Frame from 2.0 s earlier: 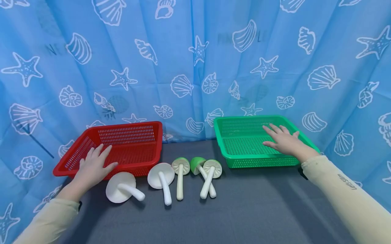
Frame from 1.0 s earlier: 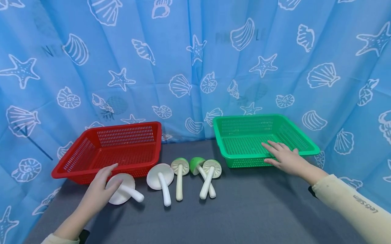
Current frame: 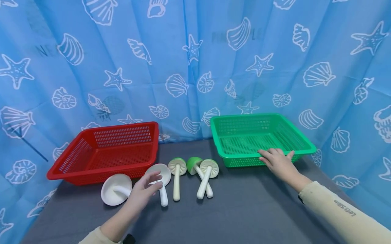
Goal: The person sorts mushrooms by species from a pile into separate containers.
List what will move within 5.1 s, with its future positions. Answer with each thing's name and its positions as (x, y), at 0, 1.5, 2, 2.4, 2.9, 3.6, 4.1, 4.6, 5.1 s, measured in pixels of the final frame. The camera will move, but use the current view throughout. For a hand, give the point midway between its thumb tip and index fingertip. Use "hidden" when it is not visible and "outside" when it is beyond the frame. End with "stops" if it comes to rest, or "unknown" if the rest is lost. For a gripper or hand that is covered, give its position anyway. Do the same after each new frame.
green-capped toy mushroom: (206, 175) (208, 174) (208, 173) (206, 161) (209, 142) (223, 132) (229, 130) (227, 141) (227, 141)
left hand: (165, 177) (207, 183) (209, 180) (207, 171) (212, 154) (228, 141) (234, 139) (227, 142) (207, 155)

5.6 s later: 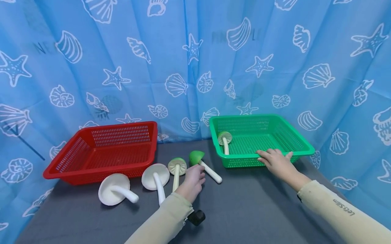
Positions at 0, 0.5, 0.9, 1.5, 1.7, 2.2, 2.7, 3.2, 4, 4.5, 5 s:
green-capped toy mushroom: (203, 164) (203, 164) (204, 162) (200, 160) (196, 153) (199, 139) (212, 132) (229, 131) (260, 137) stops
left hand: (204, 166) (205, 166) (209, 165) (203, 159) (200, 154) (202, 140) (215, 134) (232, 133) (232, 136) (216, 147) (205, 160)

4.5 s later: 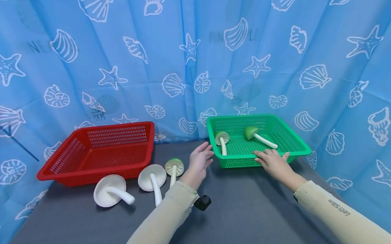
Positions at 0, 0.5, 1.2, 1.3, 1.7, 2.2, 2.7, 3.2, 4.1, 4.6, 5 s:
green-capped toy mushroom: (174, 173) (174, 173) (174, 173) (174, 173) (174, 175) (177, 175) (178, 168) (189, 155) (221, 138) (232, 134) (233, 132)
left hand: (213, 147) (203, 161) (179, 170) (177, 171) (177, 179) (183, 181) (184, 172) (196, 160) (226, 144) (237, 139) (238, 138)

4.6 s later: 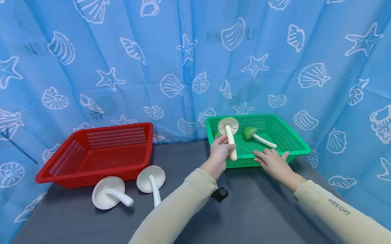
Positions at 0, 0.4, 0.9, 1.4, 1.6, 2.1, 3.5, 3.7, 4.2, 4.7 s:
green-capped toy mushroom: (230, 134) (231, 132) (242, 145) stops
left hand: (235, 139) (236, 138) (237, 137) (214, 141) (200, 145) (160, 150) (90, 172) stops
right hand: (257, 157) (257, 157) (257, 157) (258, 157) (257, 157) (255, 154) (202, 164) (194, 170) (172, 183) (165, 182)

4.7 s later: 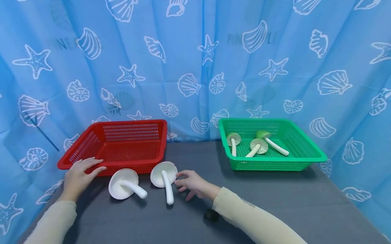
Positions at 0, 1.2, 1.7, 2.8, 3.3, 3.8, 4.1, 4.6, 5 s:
red-capped toy mushroom with white stem: (166, 179) (176, 168) (173, 148) (148, 139) stops
right hand: (178, 179) (182, 168) (178, 149) (153, 137) (160, 143) (159, 160) (155, 169) (140, 188) (138, 191)

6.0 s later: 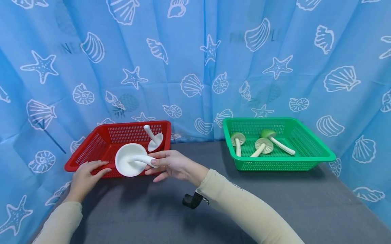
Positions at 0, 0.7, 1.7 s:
large red-capped toy mushroom with white stem: (134, 160) (133, 143) (132, 145)
right hand: (151, 159) (145, 145) (162, 141)

